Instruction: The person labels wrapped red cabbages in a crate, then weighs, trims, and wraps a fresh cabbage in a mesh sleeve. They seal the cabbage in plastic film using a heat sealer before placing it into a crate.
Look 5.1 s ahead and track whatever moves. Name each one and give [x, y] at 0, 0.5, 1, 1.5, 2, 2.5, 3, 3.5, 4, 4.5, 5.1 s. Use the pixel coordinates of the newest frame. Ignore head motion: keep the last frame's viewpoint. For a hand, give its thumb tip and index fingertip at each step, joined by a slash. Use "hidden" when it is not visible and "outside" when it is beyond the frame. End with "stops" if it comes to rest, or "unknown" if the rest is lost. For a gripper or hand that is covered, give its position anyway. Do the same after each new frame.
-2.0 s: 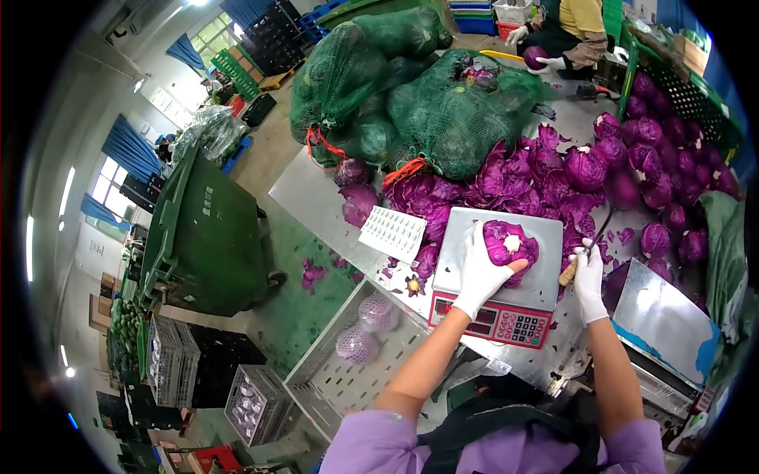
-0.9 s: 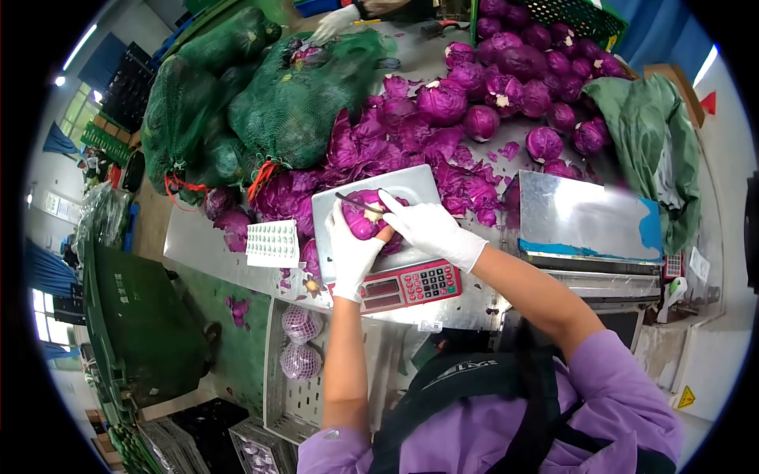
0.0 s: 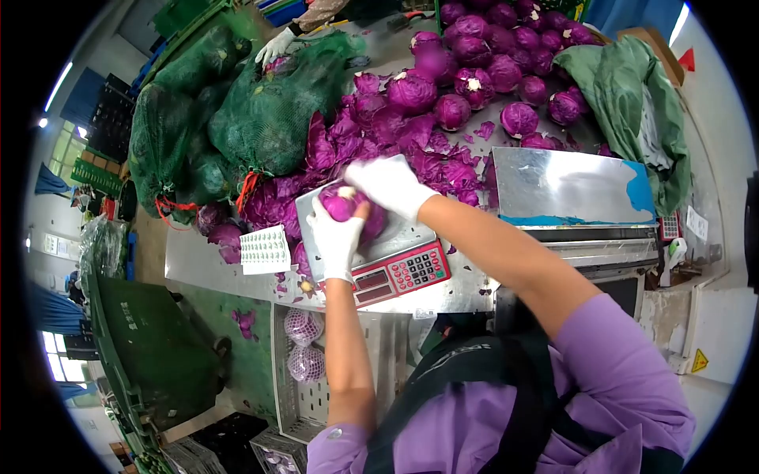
red cabbage: [351, 211] [349, 226] [350, 238] [374, 220] [375, 215] [378, 199] [380, 196] [390, 200] [388, 204] [390, 206] [381, 207]
knife with wooden handle: [368, 170] [379, 152] [415, 162] [382, 201] [379, 191] [377, 191] [379, 171] [408, 166] [407, 182] [397, 181] [426, 156]
red cabbage leaf: hidden [359, 186] [377, 189] hidden hidden hidden hidden hidden hidden hidden hidden
left hand: [371, 211]/[320, 197] [364, 245]/[312, 222] [347, 240]/[314, 249] [400, 229]/[342, 208] [396, 227]/[342, 195] [394, 201]/[356, 188] [392, 190]/[356, 177] [410, 207]/[367, 186] [407, 209]/[366, 190] [407, 216]/[371, 189] [378, 218]/[355, 193]
right hand: [358, 172]/[361, 166] [371, 185]/[388, 159] [418, 176]/[420, 162] [397, 213]/[391, 187] [389, 202]/[387, 174] [390, 197]/[387, 166] [389, 169]/[401, 156] [396, 175]/[413, 155] [423, 204]/[407, 168] [422, 204]/[412, 182] [449, 184]/[447, 175]

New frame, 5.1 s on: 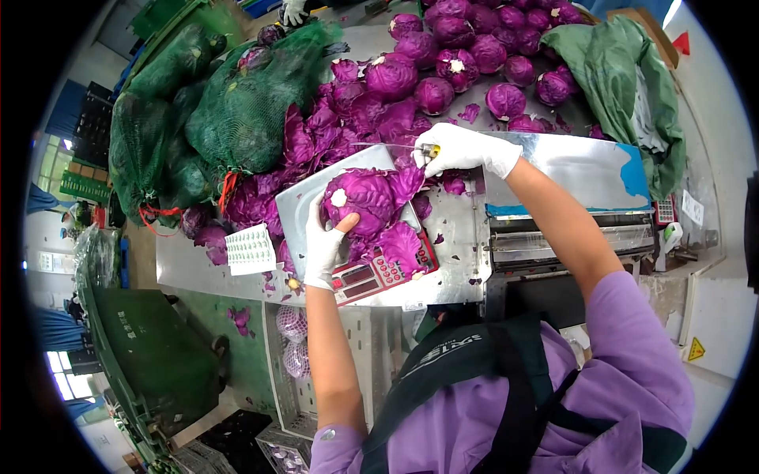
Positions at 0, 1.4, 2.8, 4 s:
red cabbage: [361, 203] [348, 215] [363, 212] [372, 214]
knife with wooden handle: [404, 147] [339, 192] hidden [344, 216]
left hand: [357, 215]/[332, 189] [357, 214]/[315, 209] [388, 223]/[330, 211] [401, 233]/[349, 212]
right hand: [430, 175]/[428, 165] [356, 211]/[352, 174] [361, 197]/[378, 182] [362, 218]/[356, 184]

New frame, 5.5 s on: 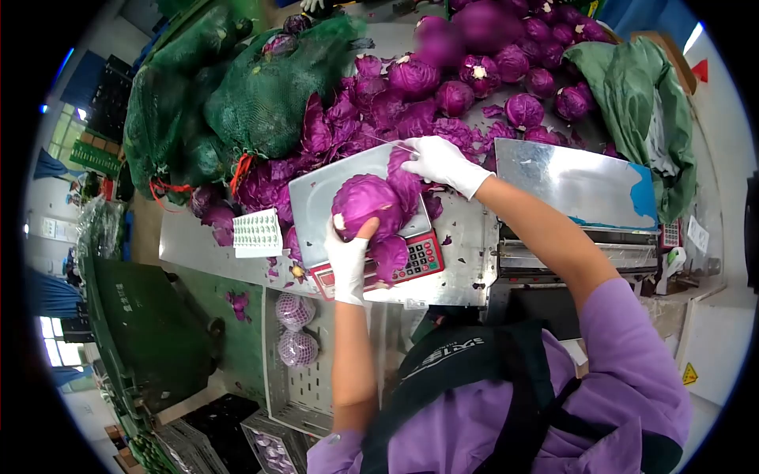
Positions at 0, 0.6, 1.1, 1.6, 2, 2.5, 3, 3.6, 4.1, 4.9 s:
red cabbage: [366, 209] [340, 191] [337, 187] [344, 189] [350, 175] [348, 190] [348, 192] [369, 181] [369, 170] [378, 180]
knife with wooden handle: [396, 143] [366, 159] [367, 149] [418, 75] [368, 184] [416, 167] [395, 175] [389, 158] [371, 155] [407, 86]
left hand: [374, 219]/[345, 206] [311, 201]/[335, 182] [312, 202]/[330, 182] [312, 212]/[350, 174] [314, 197]/[352, 162] [318, 207]/[343, 186] [328, 207]/[343, 192] [395, 198]/[346, 188] [394, 175]/[338, 155] [396, 200]/[344, 168]
right hand: [398, 171]/[399, 148] [362, 207]/[377, 157] [375, 188]/[379, 160] [429, 98]/[435, 87] [388, 201]/[376, 146] [396, 184]/[400, 146] [391, 207]/[386, 184] [386, 176]/[386, 162] [385, 166]/[393, 144] [398, 99]/[410, 89]

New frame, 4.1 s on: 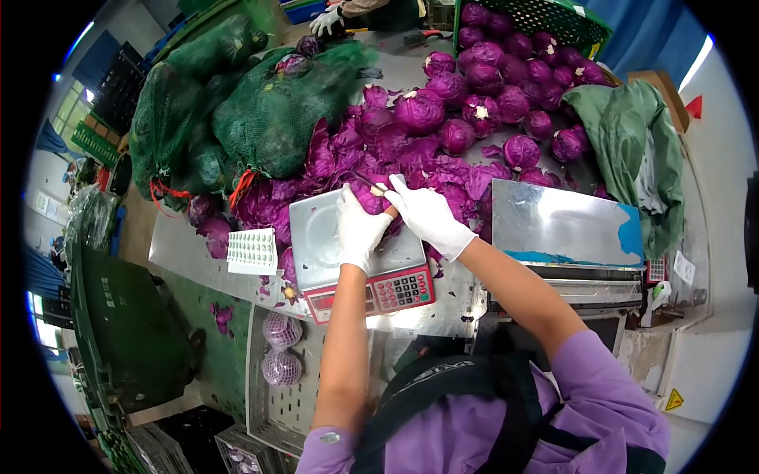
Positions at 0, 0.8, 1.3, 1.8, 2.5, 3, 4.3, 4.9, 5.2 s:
red cabbage: [372, 201] [379, 212] [373, 232] [369, 234] [354, 241] [358, 244] [340, 256] [362, 227] [362, 219]
knife with wooden handle: [376, 187] [413, 123] [391, 189] hidden hidden [355, 217] [387, 187] [423, 198] [434, 201]
left hand: [396, 208]/[344, 184] [395, 232]/[349, 197] [385, 232]/[345, 212] [376, 232]/[341, 220] [352, 239]/[328, 231] [367, 256]/[326, 229] [315, 281]/[313, 238] [366, 219]/[332, 212] [359, 215]/[332, 205]
right hand: [389, 199]/[397, 179] [406, 135]/[417, 126] [384, 206]/[393, 193] [397, 202]/[411, 187] [429, 186]/[432, 183] [383, 234]/[376, 209] [403, 215]/[399, 192] [439, 210]/[447, 191] [565, 213]/[564, 199]

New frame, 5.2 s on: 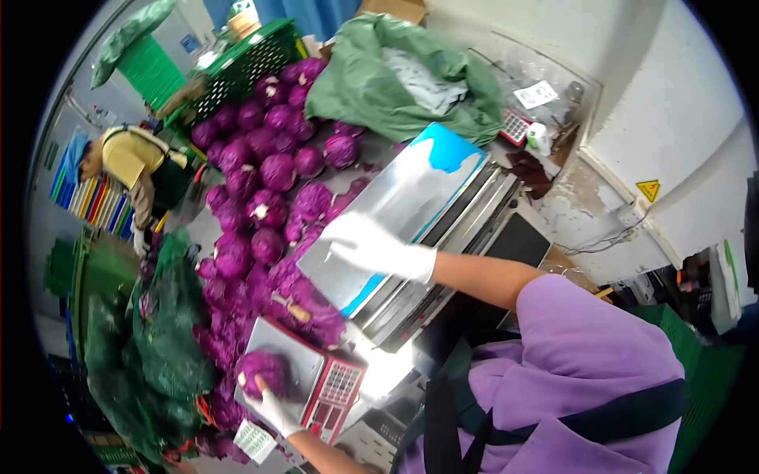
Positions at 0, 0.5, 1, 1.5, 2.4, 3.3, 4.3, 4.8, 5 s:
red cabbage: [263, 373] [261, 374] [260, 376] [260, 376] [260, 376] [260, 376] [255, 393] [335, 391] [355, 365]
white foam mesh sleeve: hidden [439, 96] [429, 94] [320, 323] [386, 429] [329, 431] [277, 414] [337, 384] [362, 362]
left hand: [255, 377]/[244, 381] [257, 382]/[240, 393] [312, 387]/[293, 402] [347, 299]/[350, 278] [323, 417]/[322, 393] [276, 418]/[287, 409] [296, 392]/[261, 393] [304, 401]/[317, 367] [356, 360]/[346, 336]
right hand: [338, 245]/[329, 234] [444, 106]/[446, 104] [433, 99]/[437, 97] [381, 294]/[366, 295] [310, 368]/[319, 370] [297, 389]/[289, 389] [249, 414]/[242, 418] [272, 361]/[267, 366] [347, 313]/[345, 322]

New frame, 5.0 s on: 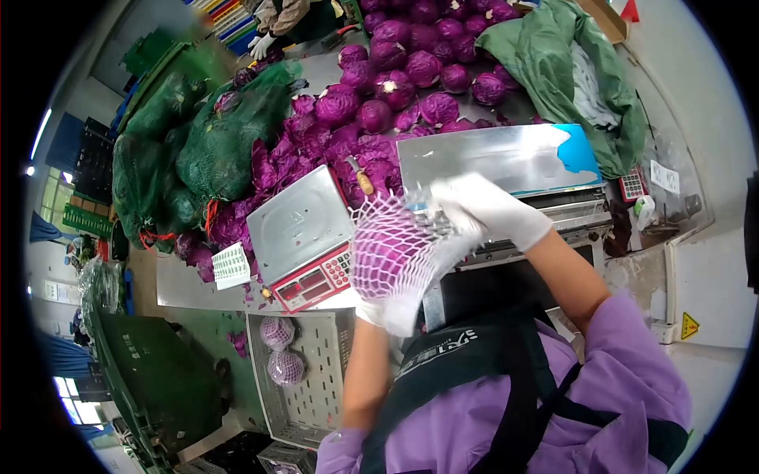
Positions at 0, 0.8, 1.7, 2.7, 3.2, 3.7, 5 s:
red cabbage: [391, 251] [497, 170] [534, 168] [522, 153] [522, 153] [524, 150] [535, 295]
white foam mesh sleeve: [401, 252] [500, 171] [530, 170] [520, 158] [520, 158] [522, 153] [529, 298]
clear plastic film: hidden hidden hidden [532, 214] [559, 216] [515, 168] [546, 280]
left hand: [395, 248]/[400, 224] [462, 166]/[477, 159] [491, 152]/[506, 167] [450, 228]/[469, 207] [455, 238]/[455, 231] [482, 134]/[466, 119] [511, 265]/[519, 307]
right hand: [433, 197]/[421, 205] [546, 141]/[522, 136] [559, 135]/[558, 163] [595, 207]/[579, 197] [633, 220]/[626, 223] [547, 150]/[530, 114] [558, 264]/[542, 304]

